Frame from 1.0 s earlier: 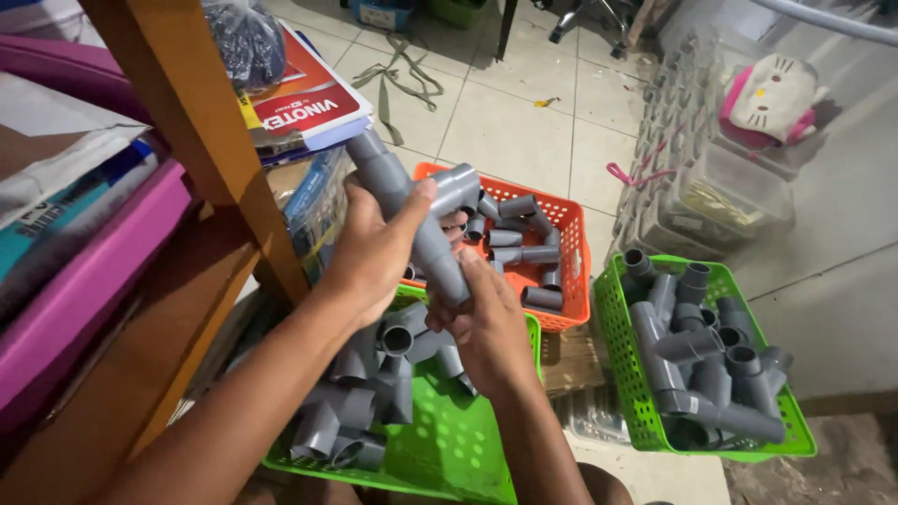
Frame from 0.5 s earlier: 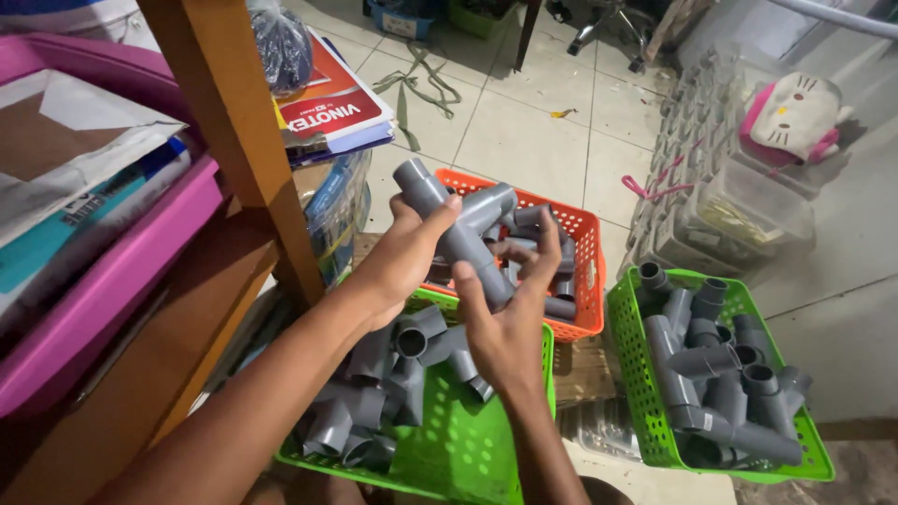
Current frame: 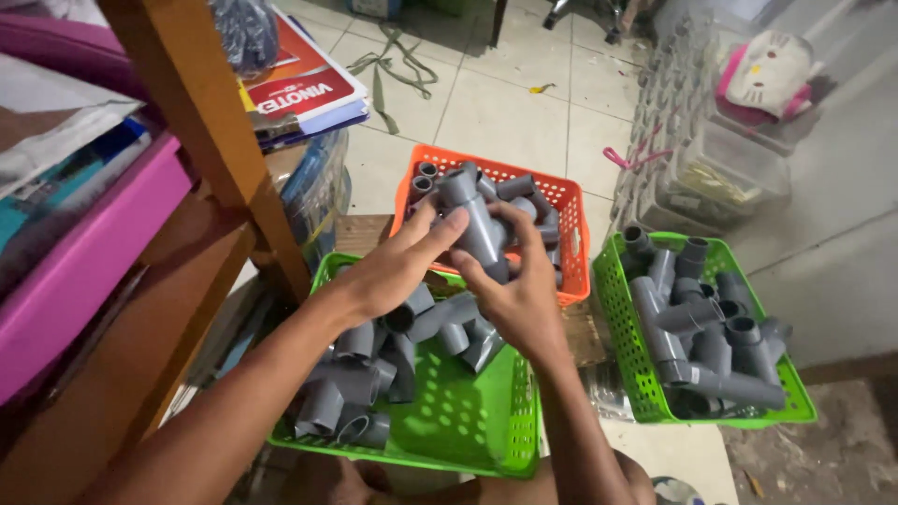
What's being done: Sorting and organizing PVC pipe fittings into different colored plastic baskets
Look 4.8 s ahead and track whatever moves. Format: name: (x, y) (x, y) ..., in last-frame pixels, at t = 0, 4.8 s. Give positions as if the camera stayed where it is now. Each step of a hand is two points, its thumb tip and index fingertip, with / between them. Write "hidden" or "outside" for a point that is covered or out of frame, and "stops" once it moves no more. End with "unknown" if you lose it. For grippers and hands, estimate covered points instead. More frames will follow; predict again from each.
gray PVC tee with pipe stubs: (474, 224) (692, 291)

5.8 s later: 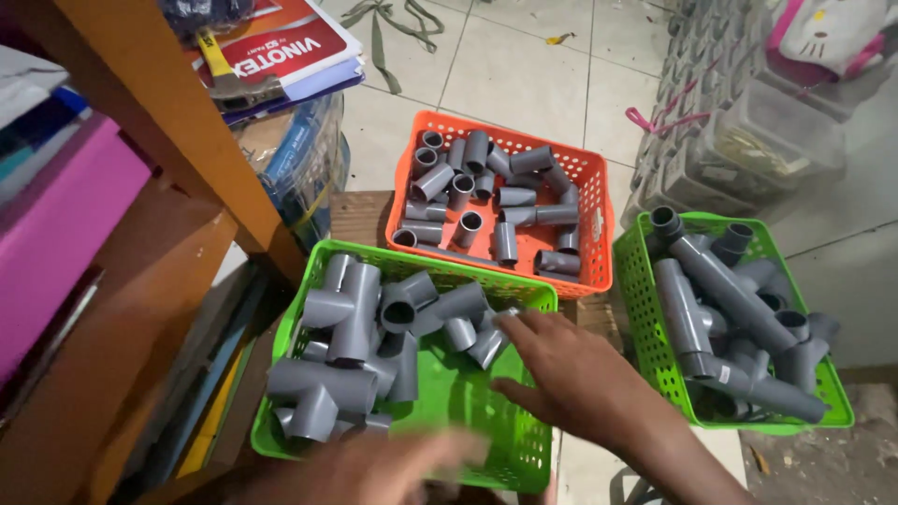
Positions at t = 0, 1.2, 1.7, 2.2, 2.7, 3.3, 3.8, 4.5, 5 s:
gray PVC tee fitting: (452, 311) (477, 320) (539, 269) (506, 199) (502, 188) (512, 213) (506, 217) (500, 209) (485, 201)
short gray PVC pipe: (504, 243) (504, 243) (504, 243) (505, 240) (507, 238) (556, 180) (543, 183) (517, 174) (483, 153)
short gray PVC pipe: hidden hidden hidden hidden hidden hidden hidden (528, 228) (543, 200)
left hand: outside/(492, 451) (526, 269)/(529, 253) (562, 277)/(551, 255) (535, 185)/(520, 190) (529, 178)/(514, 181) (536, 217)/(529, 205) (527, 215)/(546, 165) (525, 203)/(529, 162) (498, 170)/(480, 138)
right hand: (492, 387)/(497, 321) (475, 329)/(490, 310) (600, 250)/(586, 229) (511, 240)/(522, 235) (506, 253)/(525, 224) (574, 181)/(579, 161) (568, 182)/(554, 159) (523, 254)/(519, 216) (560, 204)/(550, 189)

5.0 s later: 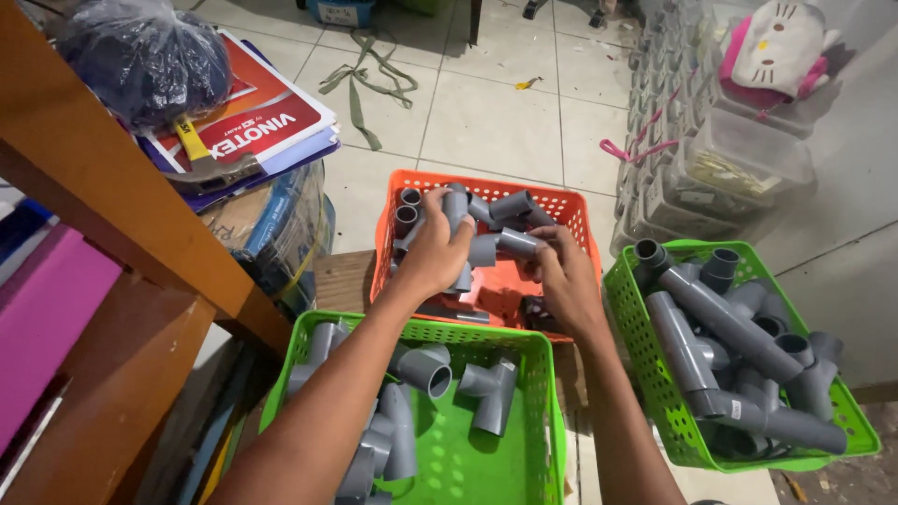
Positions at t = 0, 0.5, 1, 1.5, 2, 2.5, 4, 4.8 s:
gray PVC tee fitting: (464, 250) (464, 247) (465, 244) (461, 247) (463, 248) (475, 246) (448, 222) (459, 220)
short gray PVC pipe: (455, 206) (451, 205) (451, 204) (452, 212) (462, 214) (472, 214) (416, 193) (419, 191)
short gray PVC pipe: (521, 244) (509, 247) (507, 253) (498, 265) (505, 269) (505, 261) (471, 182) (478, 177)
short gray PVC pipe: (535, 310) (535, 310) (535, 310) (535, 310) (535, 310) (535, 310) (530, 267) (496, 258)
left hand: (471, 222)/(451, 192) (483, 234)/(448, 192) (491, 230)/(444, 183) (494, 255)/(454, 189) (502, 275)/(464, 187) (522, 277)/(469, 178) (461, 172)/(414, 189) (445, 178)/(415, 193)
right hand: (537, 247)/(526, 232) (536, 244)/(516, 231) (509, 259)/(511, 239) (493, 280)/(492, 256) (499, 283)/(495, 262) (507, 276)/(508, 246) (517, 280)/(519, 270) (493, 279)/(517, 254)

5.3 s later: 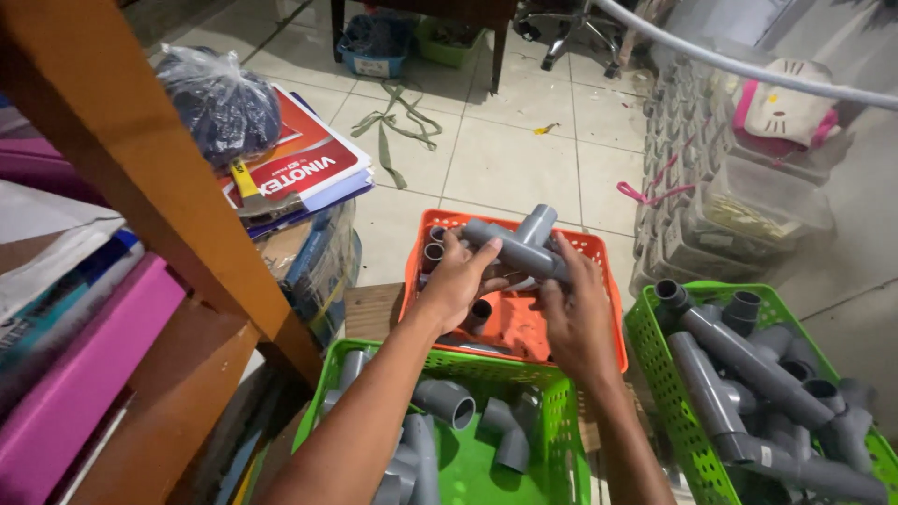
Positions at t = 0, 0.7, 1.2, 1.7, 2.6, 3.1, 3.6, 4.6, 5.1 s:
gray PVC tee fitting: (521, 250) (555, 274) (757, 305) (765, 325) (768, 404) stops
gray PVC tee fitting: (509, 431) (509, 431) (509, 431) (509, 431) (509, 431) (509, 431) (509, 431) (501, 458) (515, 273)
short gray PVC pipe: (480, 233) (520, 251) (728, 264) (724, 298) (740, 351) stops
short gray PVC pipe: (540, 219) (587, 244) (802, 282) (808, 308) (831, 409) stops
short gray PVC pipe: (558, 267) (583, 306) hidden hidden (799, 481) (792, 478) stops
left hand: (500, 238)/(474, 226) (523, 237)/(522, 231) (494, 230)/(506, 238) (498, 233)/(508, 245) (504, 235)/(513, 248) (508, 239)/(513, 251) (504, 238)/(504, 249) (503, 251)/(500, 257) (510, 238)/(515, 268)
right hand: (549, 280)/(560, 232) (538, 300)/(553, 250) (728, 319)/(764, 279) (751, 325)/(771, 304) (798, 438)/(834, 382) (777, 458)/(876, 399) (651, 496)/(677, 420) (487, 465)/(493, 435) (529, 283)/(536, 242)

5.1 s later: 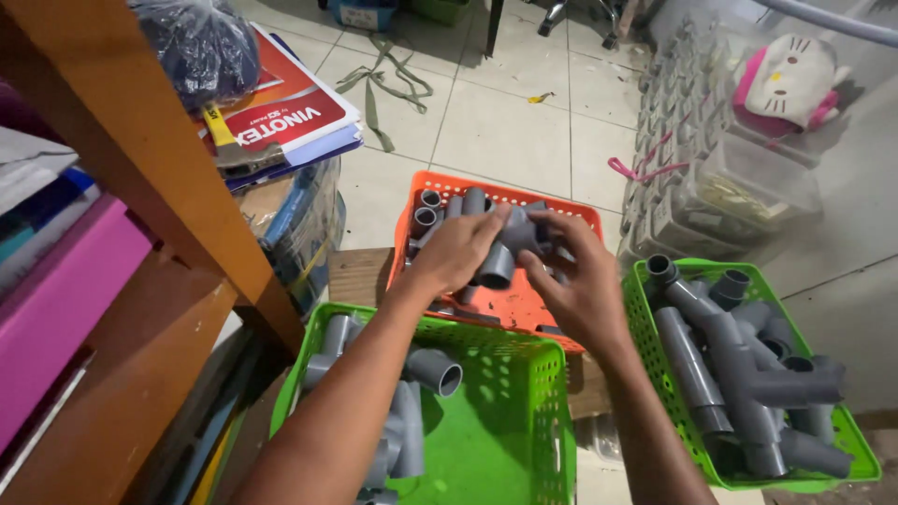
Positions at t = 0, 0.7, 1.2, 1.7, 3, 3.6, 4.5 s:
gray PVC tee fitting: (507, 245) (497, 233) (497, 243) (493, 256) (476, 238) (471, 231) (458, 229)
short gray PVC pipe: (539, 258) (536, 251) (541, 237) (529, 236) (466, 189) (453, 186) (430, 189)
short gray PVC pipe: hidden hidden hidden hidden (486, 275) (510, 239) (482, 202)
left hand: (507, 207)/(508, 240) (511, 228)/(492, 201) (514, 250)/(514, 221) (517, 265)/(510, 230) (477, 200)/(461, 171) (464, 197)/(451, 160) (474, 182)/(416, 180)
right hand: (523, 256)/(533, 213) (529, 282)/(529, 243) (536, 236)/(554, 209) (553, 232)/(548, 211) (494, 298)/(497, 284) (531, 249)/(521, 247) (480, 292)/(474, 260)

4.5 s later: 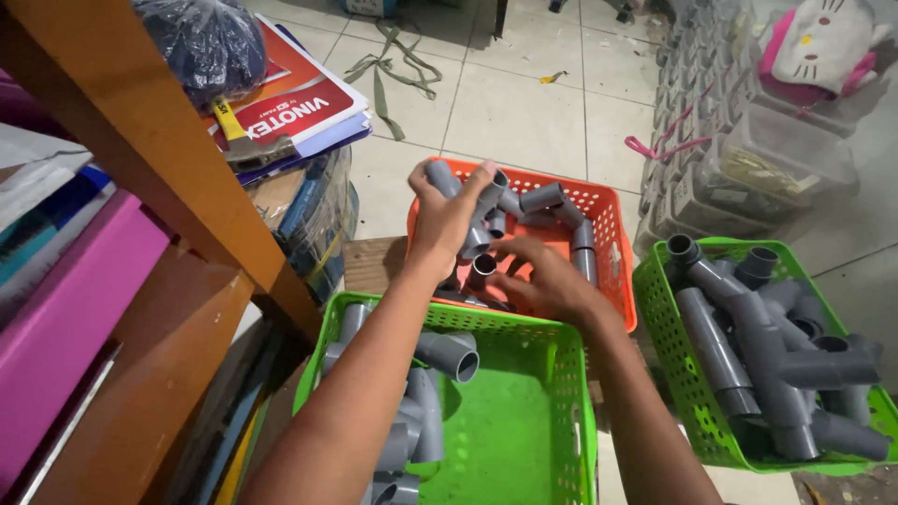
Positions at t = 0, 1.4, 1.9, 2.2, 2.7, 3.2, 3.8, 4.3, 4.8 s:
gray PVC tee fitting: (470, 215) (504, 209) (559, 224) (623, 223) (874, 251) (840, 316) (851, 316) stops
short gray PVC pipe: (441, 175) (461, 179) (519, 192) (572, 172) (849, 211) hidden hidden hidden hidden
short gray PVC pipe: (494, 187) (529, 185) (581, 231) (668, 214) (873, 238) (824, 294) (827, 286) stops
short gray PVC pipe: (481, 271) (530, 241) (570, 265) (598, 282) hidden hidden (884, 340) stops
left hand: (485, 166)/(427, 167) (527, 177)/(458, 174) (549, 218)/(510, 174) (537, 176)/(516, 149) (529, 189)/(520, 170) (534, 192)/(523, 177) (528, 190)/(526, 187) (527, 184)/(518, 180) (515, 183)/(518, 188)
right hand: (495, 278)/(487, 246) (518, 253)/(545, 168) (522, 245)/(541, 182) (596, 224)/(599, 178) (834, 275)/(861, 224) (811, 313)/(800, 268) (888, 293)/(887, 265) unknown

